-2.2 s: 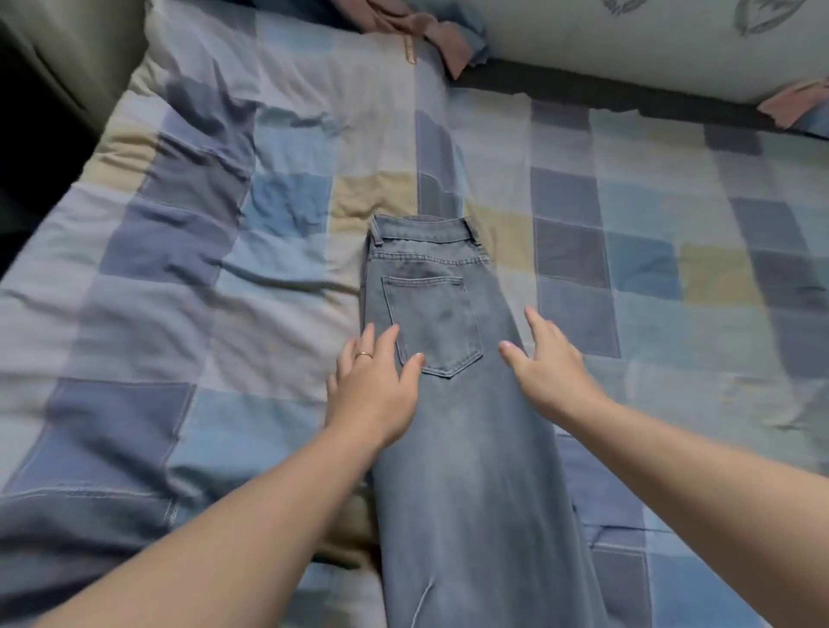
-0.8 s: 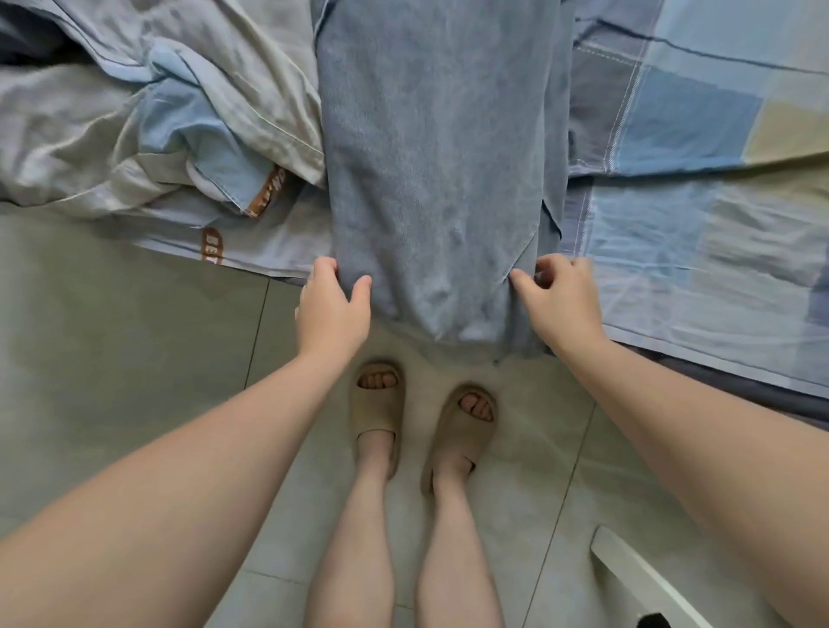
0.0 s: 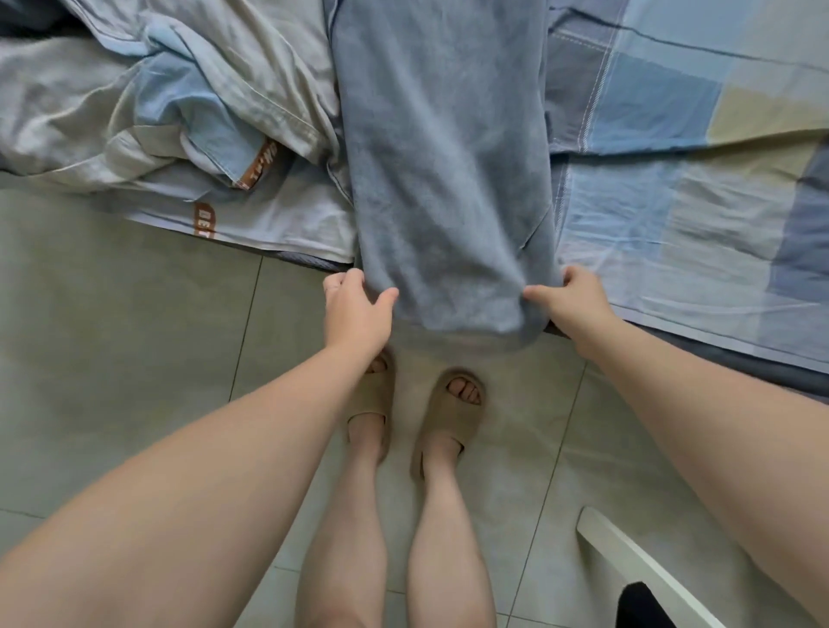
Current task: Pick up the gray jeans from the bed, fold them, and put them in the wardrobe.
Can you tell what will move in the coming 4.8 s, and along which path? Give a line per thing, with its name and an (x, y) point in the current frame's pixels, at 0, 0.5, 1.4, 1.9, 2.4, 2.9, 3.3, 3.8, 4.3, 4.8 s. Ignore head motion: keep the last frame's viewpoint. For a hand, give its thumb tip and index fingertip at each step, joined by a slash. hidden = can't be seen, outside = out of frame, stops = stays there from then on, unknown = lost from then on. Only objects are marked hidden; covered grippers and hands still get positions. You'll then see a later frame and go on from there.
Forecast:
gray-blue jeans: (443, 129) (447, 138) (388, 40) (230, 242) (143, 617) (113, 165) outside outside outside outside
left hand: (392, 290)/(372, 295) (408, 322)/(390, 311) outside unknown
right hand: (517, 291)/(535, 290) (493, 329)/(495, 325) unknown

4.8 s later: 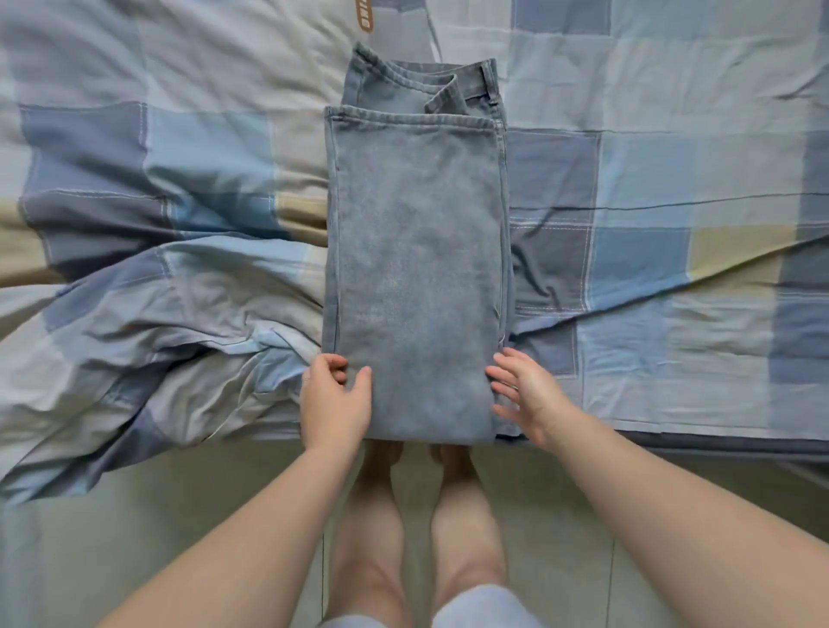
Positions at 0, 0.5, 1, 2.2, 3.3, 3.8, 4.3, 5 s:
gray-blue jeans: (418, 265) (415, 289) (418, 331) (445, 249) (441, 224) (447, 287) outside hidden
left hand: (366, 368)/(346, 367) (362, 402)/(332, 401) (360, 450)/(356, 456) (386, 148)/(382, 161) (403, 214)/(330, 159) (415, 252)/(376, 242) (369, 521)/(340, 511) outside
right hand: (492, 357)/(500, 349) (462, 409)/(476, 402) (482, 455)/(484, 444) (559, 185)/(540, 190) (484, 227)/(501, 226) (493, 291)/(481, 307) (498, 561)/(484, 555) outside

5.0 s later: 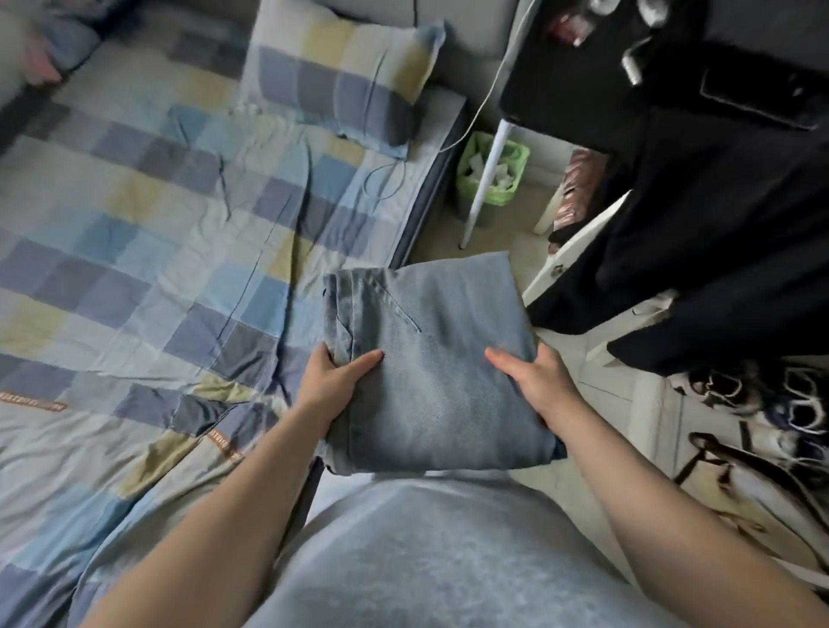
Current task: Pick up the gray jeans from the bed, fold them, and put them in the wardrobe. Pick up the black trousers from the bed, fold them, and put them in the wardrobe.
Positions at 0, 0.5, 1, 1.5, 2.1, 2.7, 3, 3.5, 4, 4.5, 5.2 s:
gray-blue jeans: (438, 366) outside outside outside outside outside outside outside outside stops
left hand: (387, 348)/(356, 349) (813, 257)/(770, 216) outside outside outside outside outside outside outside outside outside
right hand: (486, 354)/(488, 341) outside outside outside outside outside outside outside outside outside outside

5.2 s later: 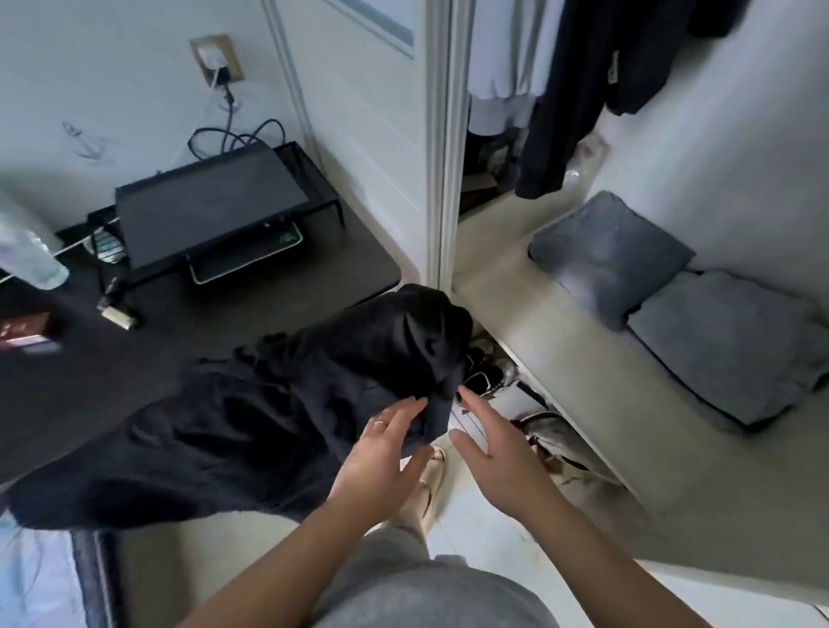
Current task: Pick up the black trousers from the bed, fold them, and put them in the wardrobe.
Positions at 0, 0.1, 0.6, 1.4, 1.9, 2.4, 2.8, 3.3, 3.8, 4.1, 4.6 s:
black trousers: (278, 414) (278, 414) (278, 414) (198, 507) (122, 494) outside hidden hidden hidden hidden hidden
left hand: (430, 445)/(423, 397) (384, 467)/(372, 420) (147, 506)/(77, 518) outside outside unknown
right hand: (454, 428)/(458, 384) (421, 442)/(422, 395) (289, 442)/(290, 379) (241, 453)/(271, 387) (33, 536)/(110, 391) unknown

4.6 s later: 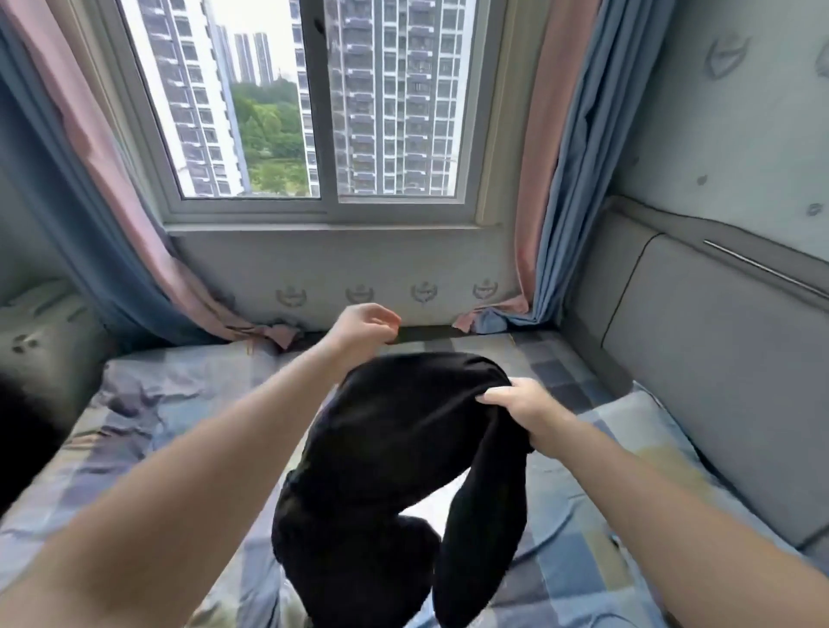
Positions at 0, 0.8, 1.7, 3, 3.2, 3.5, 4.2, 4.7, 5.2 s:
black trousers: (395, 453) (469, 539) (572, 545) (538, 525) (548, 517) (552, 532) (542, 540) (501, 528) (513, 545)
left hand: (391, 337)/(399, 327) (403, 452)/(405, 462) (568, 509)/(523, 431) (473, 350)/(478, 357) (472, 371)/(478, 376) (525, 515)/(501, 494) (455, 495)/(469, 499) (427, 418)/(443, 427) (452, 436)/(461, 445)
right hand: (474, 401)/(472, 403) (479, 436)/(464, 421) (579, 404)/(563, 397) (517, 494)/(515, 501) (542, 471)/(535, 473) (553, 422)/(537, 423) (573, 417)/(565, 411) (504, 522)/(500, 487) (525, 517)/(510, 510)

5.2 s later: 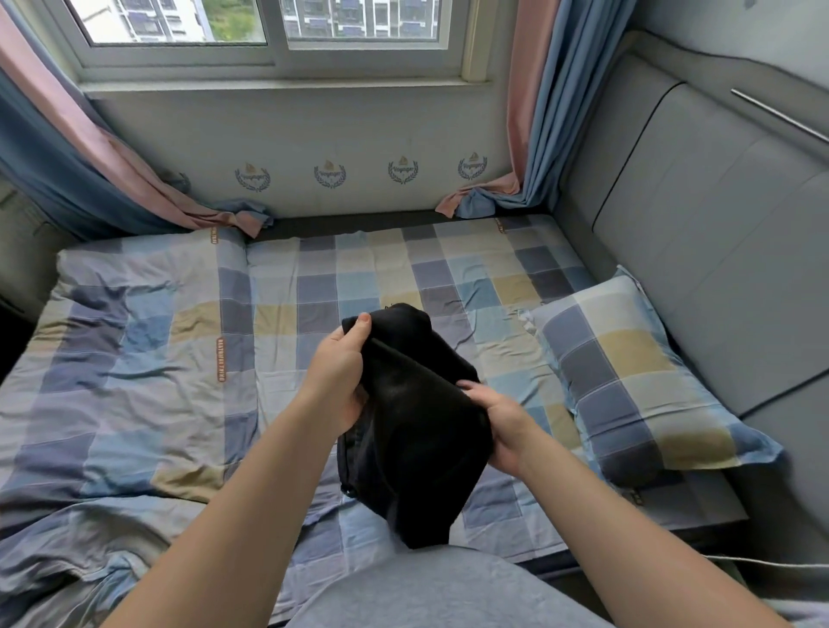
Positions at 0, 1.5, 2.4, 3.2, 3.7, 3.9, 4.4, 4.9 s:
black trousers: (414, 421) (383, 436) (464, 386) (420, 380) (454, 387) (440, 387) (395, 444) (403, 423)
left hand: (368, 313)/(383, 322) (366, 315)/(386, 305) (413, 369)/(422, 377) (381, 282)/(393, 287) (461, 422)/(439, 378) (389, 401)/(399, 410) (409, 363)/(419, 361) (301, 383)/(320, 374)
right hand: (452, 393)/(443, 386) (440, 414)/(438, 403) (525, 252)/(527, 241) (448, 349)/(441, 346) (491, 285)/(476, 284) (516, 290)/(504, 286) (411, 405)/(429, 349) (490, 351)/(481, 348)

